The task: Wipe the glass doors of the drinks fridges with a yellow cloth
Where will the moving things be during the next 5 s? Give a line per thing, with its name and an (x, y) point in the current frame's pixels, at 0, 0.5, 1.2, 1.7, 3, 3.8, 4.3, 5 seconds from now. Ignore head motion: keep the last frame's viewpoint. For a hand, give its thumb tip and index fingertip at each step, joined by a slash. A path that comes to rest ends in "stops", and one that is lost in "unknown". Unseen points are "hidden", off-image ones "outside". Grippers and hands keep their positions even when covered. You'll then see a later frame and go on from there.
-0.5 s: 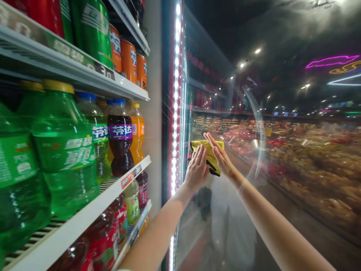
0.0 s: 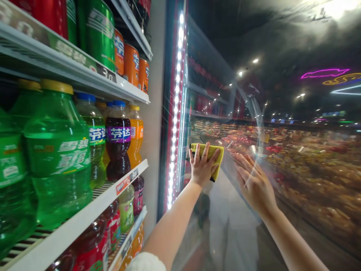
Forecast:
yellow cloth with black trim: (207, 158) (189, 159) (194, 174) (195, 178) (244, 191) (272, 178) (295, 180) (347, 217)
left hand: (215, 164)/(216, 151) (200, 171)/(201, 160) (199, 185)/(202, 173) (198, 189)/(201, 179) (248, 202)/(259, 194) (285, 196)/(290, 181) (305, 198)/(310, 182) (349, 229)/outside
right hand: (238, 173)/(231, 165) (246, 195)/(238, 178) (240, 195)/(234, 177) (242, 194)/(234, 176) (295, 220)/(283, 197) (350, 238)/(320, 210) outside/(353, 218) outside

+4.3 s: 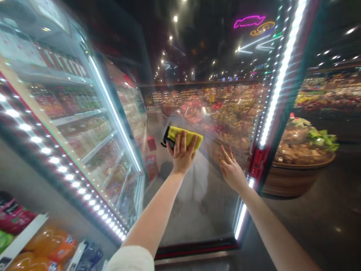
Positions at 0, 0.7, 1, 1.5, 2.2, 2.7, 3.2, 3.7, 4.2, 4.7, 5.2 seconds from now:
yellow cloth with black trim: (183, 139) (213, 154) (220, 148) (233, 152) (230, 152) (211, 167) (192, 172) (178, 172) (163, 174) (146, 173) (117, 186)
left hand: (191, 150)/(191, 138) (214, 160)/(228, 159) (222, 157)/(236, 152) (234, 157)/(249, 156) (230, 164)/(244, 160) (211, 172)/(222, 168) (192, 176)/(203, 172) (179, 180)/(184, 176) (164, 182)/(168, 177) (148, 184)/(151, 177) (132, 188)/(130, 179)
right hand: (226, 167)/(215, 153) (246, 167)/(234, 159) (255, 170)/(244, 159) (260, 175)/(251, 163) (262, 178)/(253, 165) (253, 178)/(244, 164) (225, 171)/(216, 159) (211, 174)/(202, 163) (190, 179)/(178, 170) (174, 183)/(161, 174) (165, 186)/(152, 177)

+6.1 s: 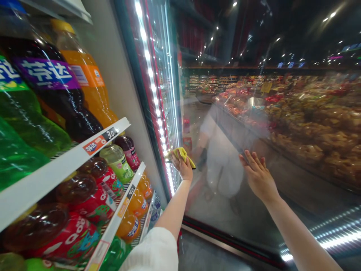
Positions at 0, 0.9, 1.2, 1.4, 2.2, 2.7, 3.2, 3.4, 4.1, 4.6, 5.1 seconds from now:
yellow cloth with black trim: (181, 157) (182, 167) (178, 165) (185, 169) (205, 156) (228, 161) (247, 166) (251, 174) (289, 169) (324, 169) (354, 172)
left hand: (186, 157)/(179, 149) (186, 167)/(181, 160) (185, 166)/(184, 158) (188, 168)/(185, 161) (212, 159)/(210, 150) (234, 165)/(237, 157) (251, 171)/(258, 164) (254, 178)/(265, 174) (291, 177)/(307, 173) (323, 179)/(343, 174) (349, 181)/outside
right hand: (250, 169)/(241, 156) (250, 177)/(243, 168) (251, 184)/(242, 175) (251, 182)/(242, 175) (249, 174)/(240, 166) (266, 182)/(254, 175) (283, 188)/(274, 178) (290, 191)/(282, 181) (313, 199)/(307, 187) (341, 206)/(333, 192) (356, 207)/(352, 194)

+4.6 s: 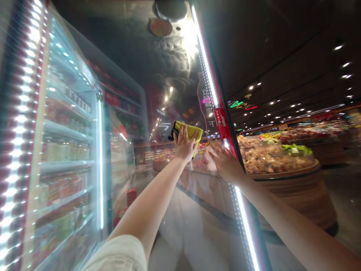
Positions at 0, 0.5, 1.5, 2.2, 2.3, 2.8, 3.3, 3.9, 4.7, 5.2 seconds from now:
yellow cloth with black trim: (187, 135) (200, 130) (206, 152) (164, 154) (160, 166) (146, 173) (133, 182) (116, 182) (70, 210) (60, 213)
left hand: (195, 145)/(197, 134) (207, 139)/(210, 129) (209, 162)/(215, 152) (176, 164)/(177, 151) (172, 170)/(171, 157) (159, 177)/(159, 163) (143, 188)/(145, 173) (122, 192)/(127, 176) (88, 205)/(85, 191) (77, 209)/(70, 197)
right hand: (218, 161)/(208, 153) (228, 158)/(220, 150) (228, 156)/(219, 145) (207, 161)/(199, 151) (204, 163)/(197, 153) (190, 167)/(182, 157) (177, 174)/(169, 164) (152, 180)/(143, 172) (126, 195)/(114, 187) (124, 196)/(112, 189)

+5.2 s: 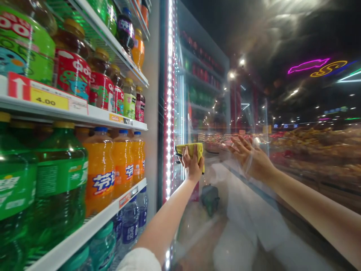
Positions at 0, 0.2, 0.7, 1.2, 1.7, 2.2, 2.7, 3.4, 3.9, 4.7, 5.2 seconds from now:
yellow cloth with black trim: (190, 154) (185, 147) (181, 153) (188, 159) (211, 140) (223, 138) (248, 136) (313, 169) outside outside outside
left hand: (199, 155)/(194, 145) (194, 150)/(189, 141) (189, 157)/(185, 148) (197, 163)/(191, 153) (222, 145)/(218, 133) (236, 145)/(232, 131) (263, 146)/(262, 130) (315, 185)/(343, 172) outside outside outside
right hand: (240, 155)/(227, 146) (241, 157)/(227, 147) (242, 156)/(226, 147) (243, 154)/(227, 146) (289, 172)/(267, 161) (294, 173)/(268, 160) (330, 190)/(304, 171) outside outside outside outside

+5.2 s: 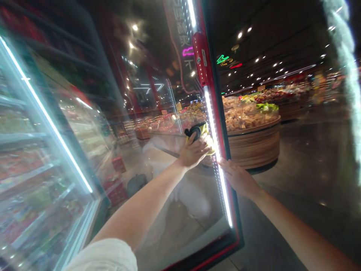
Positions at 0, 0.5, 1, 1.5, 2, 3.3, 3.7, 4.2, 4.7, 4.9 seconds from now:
yellow cloth with black trim: (201, 139) (200, 155) (187, 163) (174, 165) (150, 177) (84, 220) (42, 240) (27, 251) (31, 263) (27, 252)
left hand: (204, 154)/(211, 152) (203, 163)/(210, 157) (187, 173)/(197, 163) (173, 179)/(181, 167) (152, 189)/(156, 176) (97, 222)/(94, 208) (67, 230)/(51, 221) (50, 239)/(25, 235) (48, 250)/(30, 246) (45, 246)/(29, 239)
right hand: (228, 173)/(216, 168) (226, 172)/(215, 164) (210, 166)/(198, 154) (195, 165)/(181, 153) (175, 175)/(158, 165) (143, 194)/(123, 191) (143, 194)/(122, 192) (137, 198)/(130, 191) stops

